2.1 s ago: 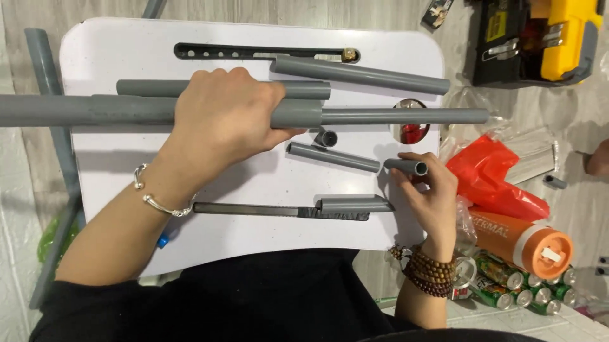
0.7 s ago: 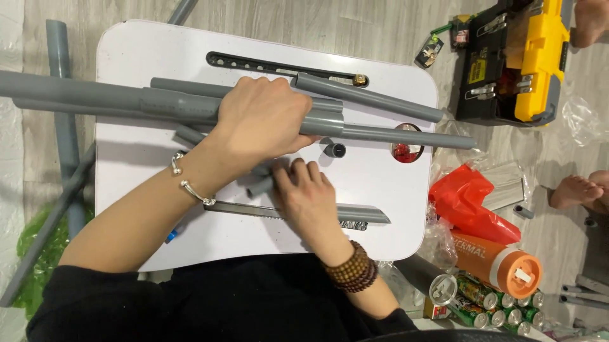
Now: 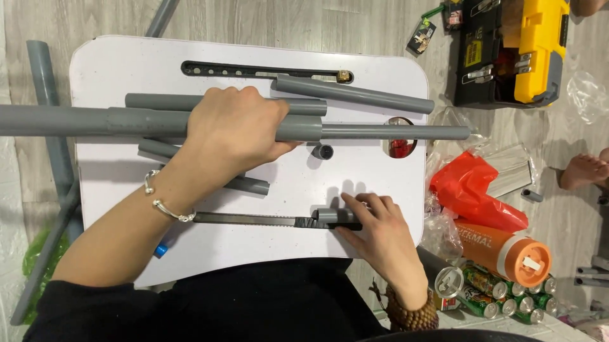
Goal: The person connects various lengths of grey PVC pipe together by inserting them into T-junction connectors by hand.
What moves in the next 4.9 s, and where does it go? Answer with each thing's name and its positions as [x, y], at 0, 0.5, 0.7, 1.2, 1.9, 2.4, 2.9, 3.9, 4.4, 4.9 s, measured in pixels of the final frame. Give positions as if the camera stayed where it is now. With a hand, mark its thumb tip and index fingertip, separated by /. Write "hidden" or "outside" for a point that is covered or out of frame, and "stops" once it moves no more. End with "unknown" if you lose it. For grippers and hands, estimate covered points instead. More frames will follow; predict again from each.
grey PVC pipe assembly with T-junctions: [228, 125] [223, 137] [223, 139] [228, 138] [226, 142] [226, 143] [225, 141] [229, 143] [225, 141] [207, 140]
grey PVC pipe with angled cut end: [344, 217] [377, 191] [371, 187] [366, 169] [360, 154] [358, 153] [361, 148] [357, 144] [356, 144] [366, 146]
left hand: [297, 145]/[261, 132] [280, 148]/[252, 142] [283, 157]/[263, 136] [288, 157]/[265, 141] [290, 158]/[264, 146] [285, 163]/[263, 147] [281, 163]/[262, 142] [307, 171]/[271, 133] [306, 170]/[264, 138] [293, 160]/[276, 138]
right hand: [339, 229]/[344, 196] [371, 205]/[373, 180] [367, 198]/[368, 175] [361, 181]/[371, 159] [353, 167]/[363, 143] [355, 156]/[357, 140] [376, 160]/[392, 121] [360, 166]/[388, 112] [409, 159]/[404, 124] [362, 158]/[369, 135]

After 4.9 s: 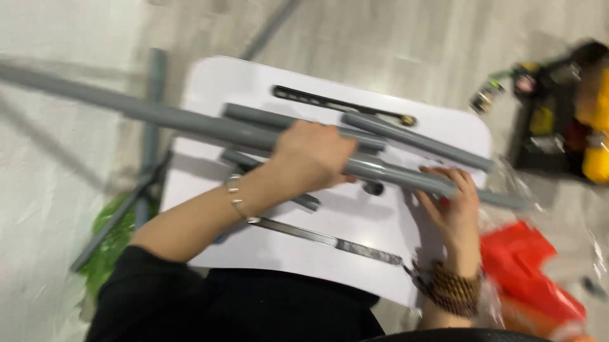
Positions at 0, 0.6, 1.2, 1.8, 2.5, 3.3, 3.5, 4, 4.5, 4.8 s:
grey PVC pipe assembly with T-junctions: [281, 144] [294, 132] [292, 150] [300, 152] [317, 127] [319, 137] stops
grey PVC pipe with angled cut end: [419, 181] [441, 170] [419, 179] [486, 203] [425, 197] [388, 195] [392, 199] stops
gold ring: [407, 121] [407, 121] [407, 121] [407, 121] [407, 121] [407, 121] [407, 121] [410, 109] [436, 106] [433, 209]
left hand: [350, 177]/[339, 155] [332, 155]/[342, 161] [345, 169]/[340, 157] [355, 177]/[348, 153] [388, 139]/[385, 107] [384, 147]/[384, 110] [367, 157]/[376, 117] [307, 221]/[312, 220] [300, 262]/[308, 250] [308, 255]/[311, 253]
right hand: [413, 191]/[424, 171] [413, 184]/[437, 173] [433, 227]/[487, 164] [523, 219]/[516, 207] [401, 197]/[413, 190] [379, 205]/[385, 181] [403, 189]/[407, 170] [410, 114]/[412, 108] [431, 115]/[442, 111] [440, 216]/[442, 209]

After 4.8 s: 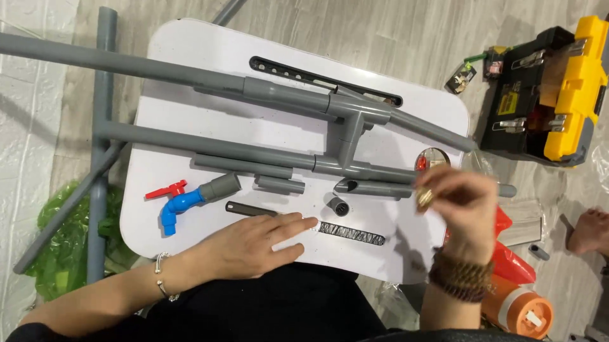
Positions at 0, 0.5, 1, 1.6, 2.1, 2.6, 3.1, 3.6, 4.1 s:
gold ring: [424, 199] [338, 228] [321, 238] [280, 278] [254, 245] [237, 244] [205, 244] hidden hidden
left hand: [292, 248]/[294, 246] [295, 253]/[304, 252] [305, 279]/[295, 265] [288, 317]/[296, 308] [305, 301]/[315, 283] [267, 253]/[299, 295] [312, 276]/[333, 288] unknown
right hand: [428, 204]/[431, 197] [343, 239]/[330, 229] [314, 262]/[309, 237] [351, 272]/[342, 229] [443, 270]/[449, 307] [455, 279]/[456, 292] [431, 313]/[420, 325] unknown

